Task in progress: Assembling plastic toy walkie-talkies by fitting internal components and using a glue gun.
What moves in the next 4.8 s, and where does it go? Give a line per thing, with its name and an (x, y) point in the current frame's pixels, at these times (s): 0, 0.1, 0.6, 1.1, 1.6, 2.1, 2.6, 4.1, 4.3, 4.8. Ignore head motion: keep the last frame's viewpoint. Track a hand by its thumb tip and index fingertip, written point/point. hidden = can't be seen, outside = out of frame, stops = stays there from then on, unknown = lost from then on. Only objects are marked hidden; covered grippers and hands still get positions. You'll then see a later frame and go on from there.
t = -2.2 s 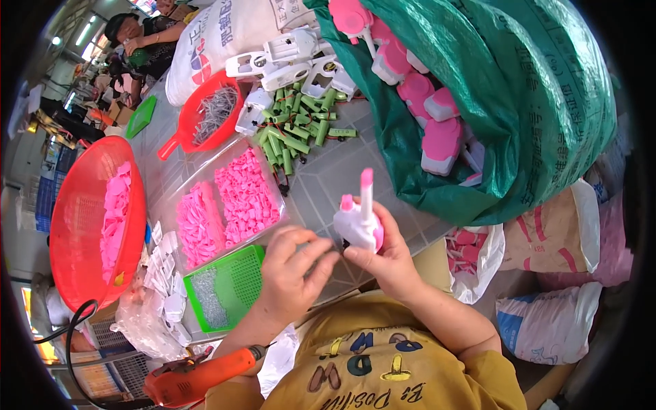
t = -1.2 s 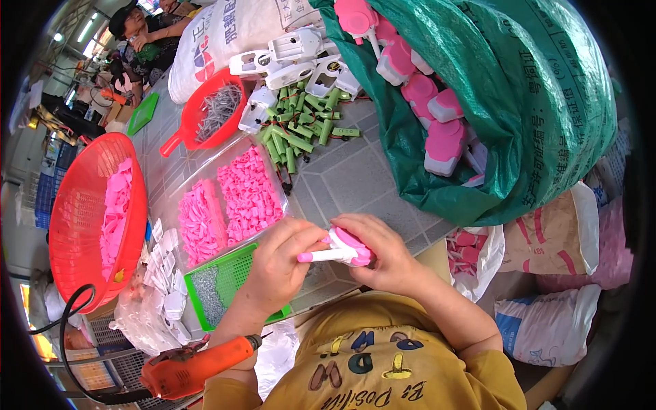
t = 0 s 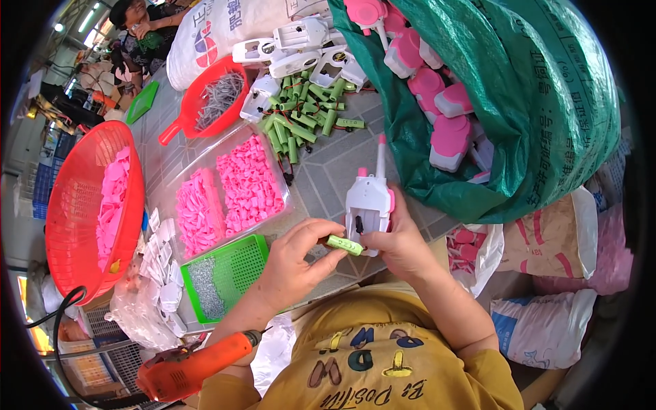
pink and white toy walkie-talkie: (368, 208) (362, 211) (354, 213) (359, 214) (354, 214) (355, 213) (356, 209) (364, 209) stops
green battery with wire: (345, 245) (352, 247) (358, 243) (350, 242) (360, 245) (363, 243) (365, 236) (370, 226) (372, 226) (368, 236)
left hand: (338, 254)/(341, 234) (342, 253)/(345, 235) (353, 250)/(351, 227) (343, 241)/(338, 223) (353, 239)/(353, 227) (353, 239)/(359, 223) (361, 247)/(362, 221) (341, 238)/(323, 198) (346, 240)/(326, 198) (353, 247)/(333, 203)
right hand: (362, 238)/(369, 182) (361, 241)/(366, 182) (369, 218)/(355, 189) (363, 247)/(356, 191) (374, 229)/(354, 189) (375, 217)/(353, 186) (376, 214)/(356, 186) (365, 239)/(362, 184) (363, 242)/(365, 182) (378, 240)/(362, 181)

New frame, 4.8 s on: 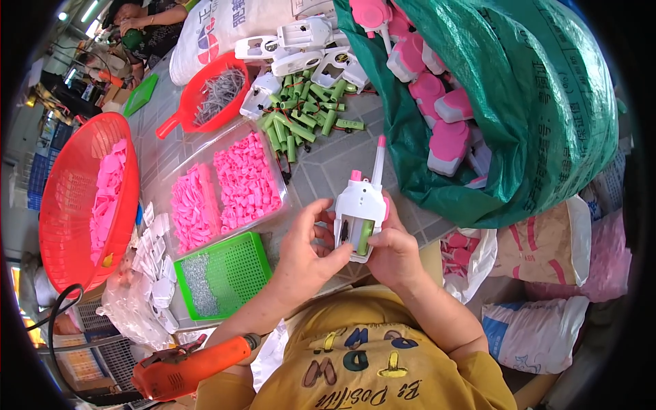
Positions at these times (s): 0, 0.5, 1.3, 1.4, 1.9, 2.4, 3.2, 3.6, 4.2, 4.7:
pink and white toy walkie-talkie: (360, 213) (353, 219) (355, 216) (355, 227) (344, 225) (342, 219) (343, 213) (350, 214) (344, 222) (344, 225)
green battery with wire: (364, 237) (360, 237) (362, 236) (361, 235) (356, 234) (352, 232) (350, 228) (353, 232) (349, 232) hidden
white plastic battery cover: hidden hidden hidden hidden hidden hidden hidden (324, 260) (325, 246) (330, 244)
left hand: (349, 248)/(329, 203) (350, 252)/(330, 205) (352, 252)/(335, 205) (353, 258)/(335, 205) (292, 235)/(282, 208) (161, 238)/(155, 228) (178, 294)/(170, 279) (324, 287)/(300, 248) (331, 271)/(300, 242) (337, 271)/(304, 242)
right hand: (374, 242)/(360, 182) (349, 245)/(361, 189) (350, 244)/(360, 185) (349, 251)/(357, 191) (344, 249)/(343, 201) (344, 238)/(336, 194) (369, 198)/(338, 186) (369, 202)/(341, 190) (368, 224)/(344, 198) (334, 252)/(345, 202)

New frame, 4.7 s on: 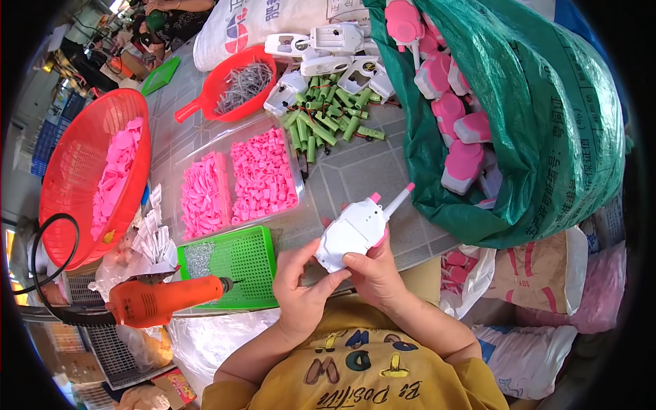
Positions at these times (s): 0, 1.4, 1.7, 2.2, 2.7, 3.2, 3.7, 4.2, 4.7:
pink and white toy walkie-talkie: (357, 230) (344, 227) (344, 226) (327, 236) (313, 242) (313, 243) (312, 243) (316, 240) (317, 240)
white plastic battery cover: (341, 246) (334, 241) (332, 238) (314, 241) (302, 246) stops
orange electric screwdriver: (164, 298) (173, 288) (177, 284) (178, 289) (196, 292) (205, 279) (190, 302) (187, 322) (184, 324)
left hand: (343, 273)/(315, 241) (212, 275)/(189, 260) (211, 265)/(191, 259) (214, 267)/(193, 261) (255, 270)/(229, 253) (262, 261)/(241, 242) (259, 282)/(230, 264) (267, 302)/(236, 285) (264, 307)/(235, 290)
right hand: (346, 254)/(360, 207) (342, 240)/(373, 203) (347, 241)/(371, 207) (333, 259)/(316, 232) (320, 263)/(305, 236) (317, 263)/(304, 238) (318, 267)/(304, 238) (317, 265)/(316, 255) (317, 269)/(312, 257)

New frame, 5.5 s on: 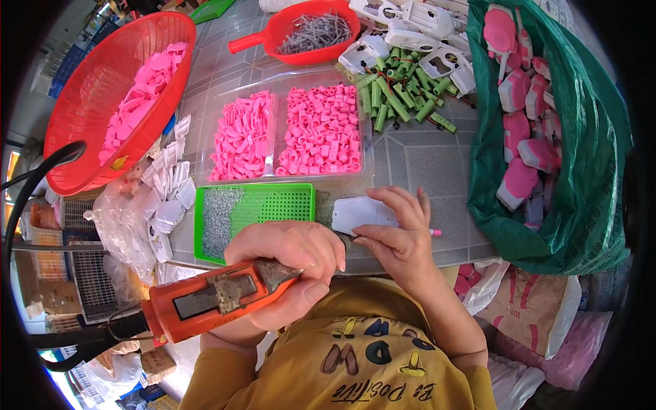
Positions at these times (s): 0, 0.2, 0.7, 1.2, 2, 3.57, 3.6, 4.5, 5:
pink and white toy walkie-talkie: (369, 215) (369, 216) (362, 216) (358, 216) (384, 224) hidden hidden hidden hidden
white plastic battery cover: (350, 215) (350, 216) (346, 216) (345, 217) (370, 215) hidden hidden hidden hidden
orange electric screwdriver: (219, 298) (221, 300) (222, 255) (247, 214) (230, 249) (191, 315) stops
pink and white toy walkie-talkie: (517, 183) (517, 183) (517, 183) (517, 183) (517, 183) (544, 162) (538, 158) (442, 200) (439, 200)
left hand: (331, 292)/(309, 266) (331, 293)/(310, 268) (320, 248)/(305, 227) (319, 216)/(301, 188) (319, 281)/(303, 222) (374, 212)/(382, 188) (371, 198)/(377, 175) (388, 108)/(394, 99) (385, 131)/(386, 119)
right hand: (360, 244)/(361, 232) (360, 244)/(361, 232) (353, 245)/(353, 204) (356, 240)/(351, 202) (378, 244)/(381, 200) (498, 168)/(532, 158) (495, 171)/(530, 155) (455, 196)/(430, 173) (450, 199)/(428, 175)

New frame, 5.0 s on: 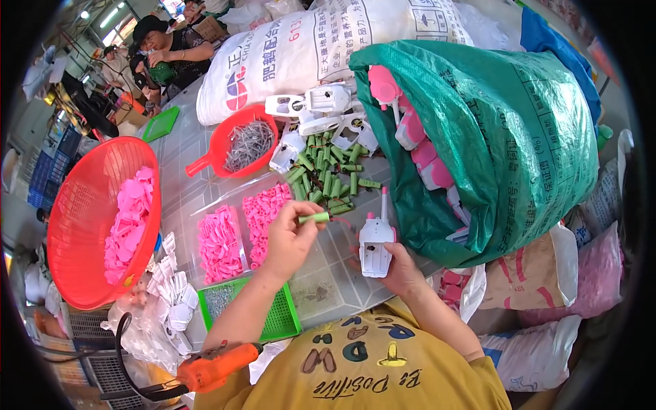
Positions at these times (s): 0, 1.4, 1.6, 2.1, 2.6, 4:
pink and white toy walkie-talkie: (375, 246) (361, 255) (360, 256) (358, 258) stops
green battery with wire: (315, 217) (315, 269) (313, 267) (315, 269) hidden hidden
left hand: (313, 217)/(311, 208) (335, 264)/(337, 258) (334, 263)/(337, 258) (335, 263)/(336, 259) (339, 264)/(338, 258) (338, 269)/(338, 263)
right hand: (386, 241)/(365, 228) (358, 258)/(361, 233) (357, 262)/(360, 234) (352, 263)/(356, 238) stops

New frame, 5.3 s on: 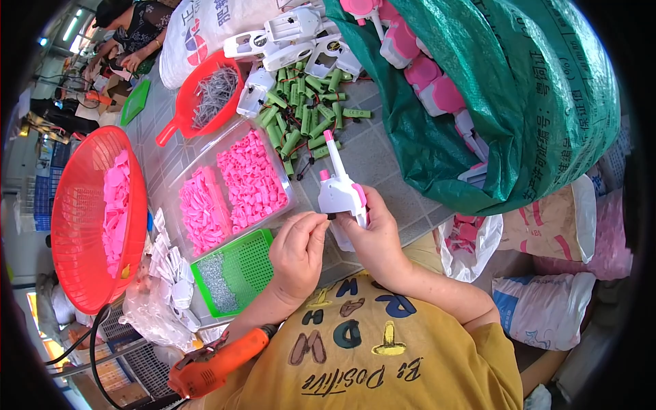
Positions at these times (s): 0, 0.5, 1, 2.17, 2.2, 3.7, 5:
left hand: (324, 223)/(319, 216) (323, 223)/(318, 216) (321, 224)/(319, 216) (325, 225)/(322, 218) (325, 225)/(323, 218) (315, 225)/(315, 220) (325, 237)/(324, 225)
right hand: (338, 214)/(344, 187) (338, 212)/(343, 190) (336, 215)/(341, 194) (348, 231)/(349, 214) (348, 230)/(348, 213) (338, 229)/(335, 215) (336, 238)/(335, 225)

